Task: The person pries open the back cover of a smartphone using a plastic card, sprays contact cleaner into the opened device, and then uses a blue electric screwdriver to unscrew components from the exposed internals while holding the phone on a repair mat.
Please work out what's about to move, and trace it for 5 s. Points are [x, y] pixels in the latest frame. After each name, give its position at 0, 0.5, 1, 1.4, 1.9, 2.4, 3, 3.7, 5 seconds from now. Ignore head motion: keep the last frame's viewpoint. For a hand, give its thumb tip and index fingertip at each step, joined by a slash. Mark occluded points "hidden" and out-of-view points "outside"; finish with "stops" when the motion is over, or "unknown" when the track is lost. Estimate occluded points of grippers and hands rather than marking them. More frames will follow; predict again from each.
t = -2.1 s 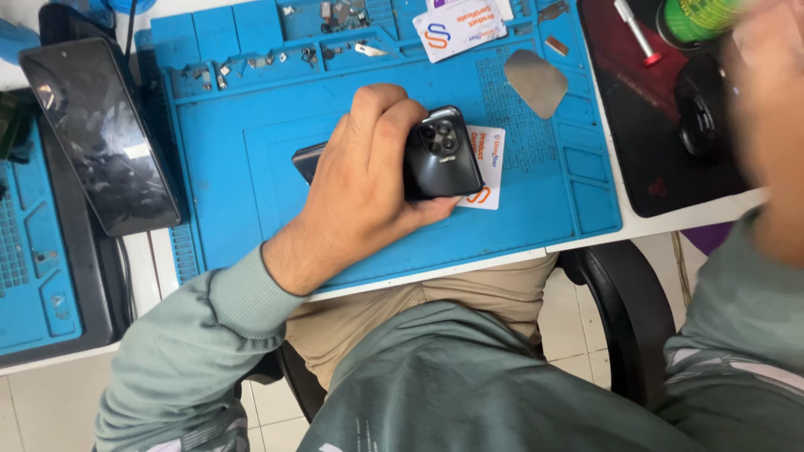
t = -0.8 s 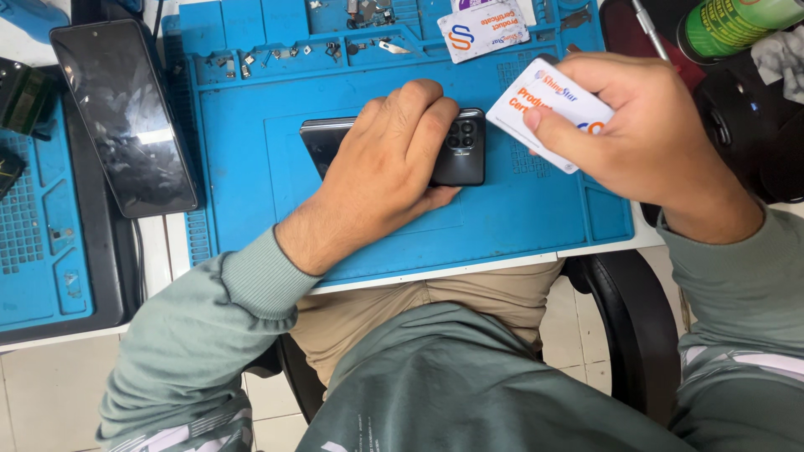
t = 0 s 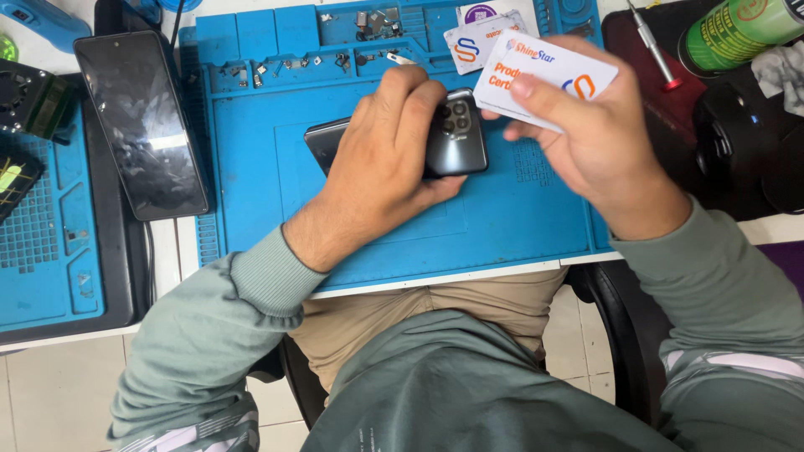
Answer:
white ShingStar plastic card: [545, 83] [554, 90] [554, 97] [547, 69] [552, 52] [557, 68] [559, 91] [561, 92] [558, 109]
left hand: [451, 186]/[442, 86] [455, 189]/[457, 92] [456, 196]/[460, 95] [458, 186]/[450, 82] [470, 180]/[444, 77] [473, 175]/[448, 79] [475, 171]/[441, 82] stops
right hand: [523, 82]/[515, 50] [517, 96]/[519, 80] [515, 107]/[514, 94] [520, 80]/[514, 50] [525, 82]/[518, 49] [496, 94]/[505, 70] [497, 104]/[532, 117] [498, 108]/[521, 103] [500, 114]/[514, 115]

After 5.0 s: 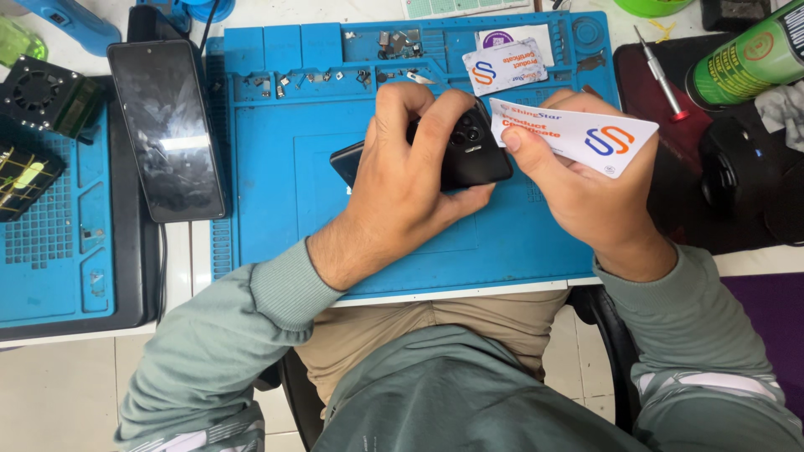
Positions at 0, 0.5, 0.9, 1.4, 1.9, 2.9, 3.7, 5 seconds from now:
black smartphone: [455, 153] [459, 157] [464, 161] [460, 157] [454, 157] [459, 159] [447, 149] [397, 116]
black phone back cover: [460, 161] [464, 164] [469, 168] [465, 164] [459, 164] [464, 166] [452, 157] [397, 123]
white ShingStar plastic card: [572, 136] [570, 134] [618, 116] [571, 134] [564, 137] [564, 134] [551, 133] [472, 54]
left hand: [483, 184]/[461, 103] [481, 185]/[461, 107] [484, 193]/[474, 111] [485, 186]/[466, 106] [481, 186]/[465, 104] [479, 192]/[466, 114] [479, 172]/[452, 102] [446, 138]/[373, 64]
right hand: [513, 136]/[526, 138] [516, 133]/[525, 123] [549, 108]/[559, 79] [514, 130]/[524, 121] [509, 140]/[519, 135] [511, 133]/[520, 113] [498, 144]/[506, 138] [706, 170]/[737, 153]

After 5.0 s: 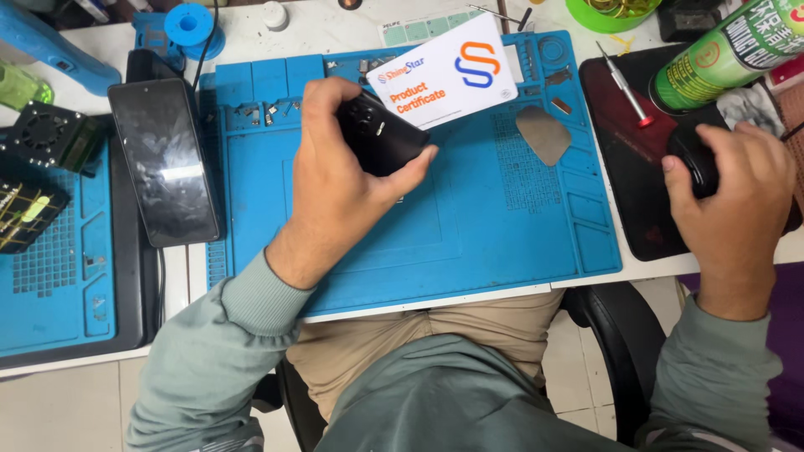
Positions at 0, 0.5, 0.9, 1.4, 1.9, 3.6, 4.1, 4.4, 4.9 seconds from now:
black smartphone: [379, 136] [391, 139] [401, 143] [399, 137] [409, 142] [425, 174] [431, 173] [429, 170] [422, 169]
black phone back cover: [379, 142] [391, 145] [402, 148] [399, 142] [410, 147] [425, 180] [431, 179] [429, 177] [420, 177]
white ShingStar plastic card: [445, 75] [459, 85] [471, 90] [464, 75] [477, 83] [512, 140] [511, 140] [508, 150] [503, 162]
green contact cleaner spray can: [731, 53] [697, 106] [666, 156] [609, 245] [563, 231] hidden [713, 54] stops
left hand: [428, 154]/[353, 89] [434, 161]/[370, 92] [442, 160]/[384, 94] [439, 153]/[388, 93] [447, 157]/[400, 98] [468, 197]/[426, 141] [467, 197]/[434, 146] [463, 189]/[434, 139] [462, 180]/[416, 144]

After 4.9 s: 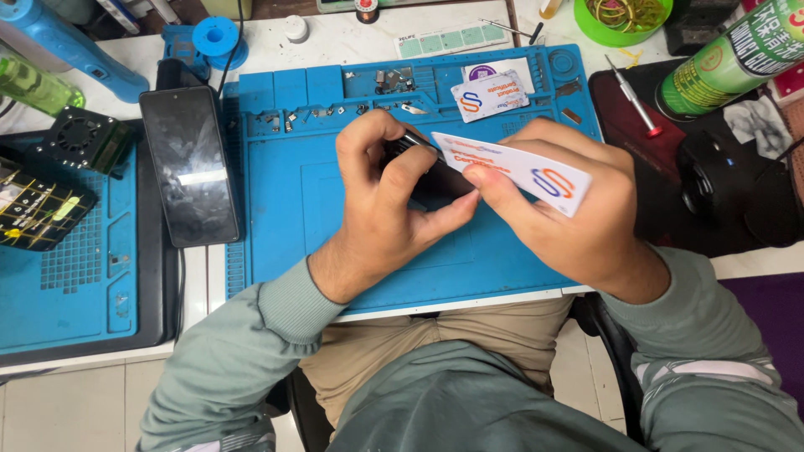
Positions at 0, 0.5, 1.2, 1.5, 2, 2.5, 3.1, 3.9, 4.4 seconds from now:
black smartphone: [435, 176] [444, 173] [432, 168] [430, 165] [429, 167] [430, 166] [420, 158] [422, 167] [422, 168]
black phone back cover: [433, 183] [447, 179] [434, 175] [430, 173] [429, 175] [430, 176] [414, 159] [422, 174] [420, 174]
white ShingStar plastic card: [515, 169] [536, 165] [536, 173] [528, 165] [526, 171] [516, 181] [494, 145] [484, 128] [484, 146]
left hand: [473, 187]/[430, 151] [483, 182]/[444, 145] [475, 172]/[424, 137] [471, 176]/[425, 134] [464, 184]/[419, 137] [456, 198]/[413, 138] [458, 174]/[384, 105] [416, 91]/[389, 109] [403, 90]/[380, 112]
right hand: [479, 171]/[486, 157] [490, 162]/[499, 156] [484, 166]/[497, 167] [476, 164]/[485, 157] [473, 173]/[486, 164] [468, 186]/[477, 182] [460, 171]/[463, 145] [453, 154]/[457, 122] [456, 171]/[460, 136]

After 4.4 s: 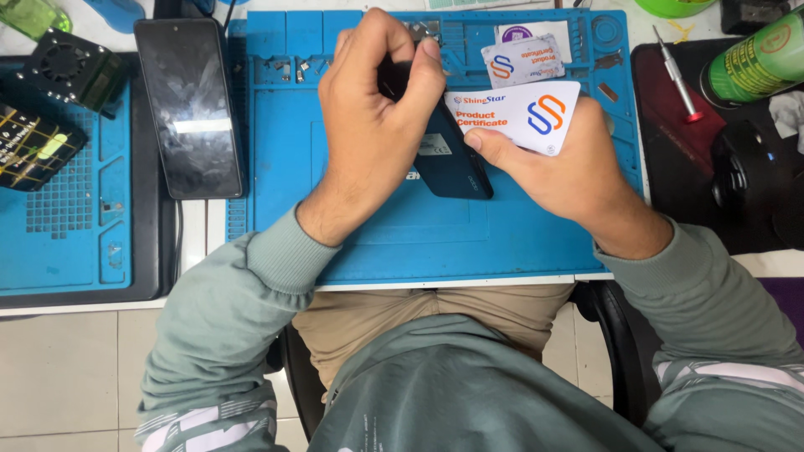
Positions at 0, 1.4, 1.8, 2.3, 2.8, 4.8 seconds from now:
black smartphone: [442, 136] [445, 127] [442, 162] [447, 193] stops
black phone back cover: [438, 142] [353, 131] [315, 120] [337, 139] [356, 139] [391, 148]
white ShingStar plastic card: [514, 117] [543, 170] stops
left hand: [429, 45]/[402, 69] [323, 15]/[345, 17] outside [322, 42]/[354, 8] [352, 63]/[341, 22] [368, 103]/[363, 54]
right hand: [476, 142]/[484, 104] [482, 173]/[463, 144] [476, 199]/[457, 172] [589, 269]/[581, 235] unknown

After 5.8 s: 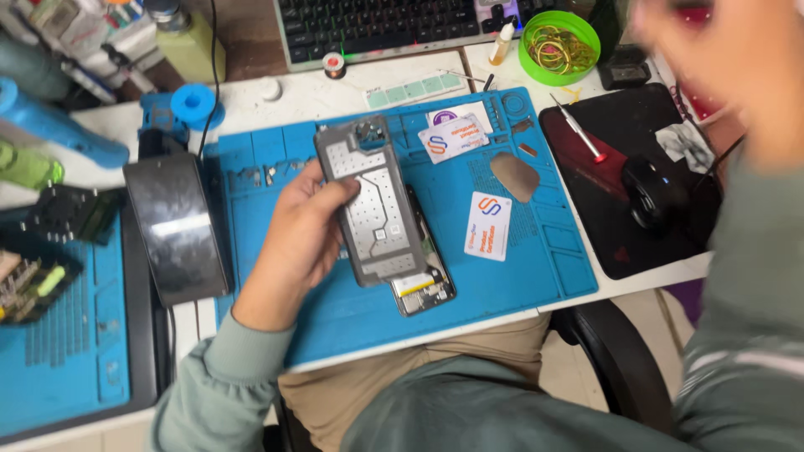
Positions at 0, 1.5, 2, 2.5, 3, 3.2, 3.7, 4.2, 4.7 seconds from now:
black phone back cover: [371, 201] [317, 269] [317, 279] [306, 275] [303, 277] [301, 278] [294, 263] [280, 112] [284, 136]
blue electric screwdriver: [58, 128] [58, 128] [171, 98] [266, 73] [463, 110] [460, 108] [451, 108] [499, 170] [489, 243]
left hand: [353, 182]/[362, 160] [267, 293]/[265, 236] [266, 300]/[270, 243] [257, 296]/[260, 238] [249, 296]/[262, 236] [249, 296]/[263, 237] [235, 270]/[264, 208] [194, 85]/[298, 46] [250, 119]/[323, 101]

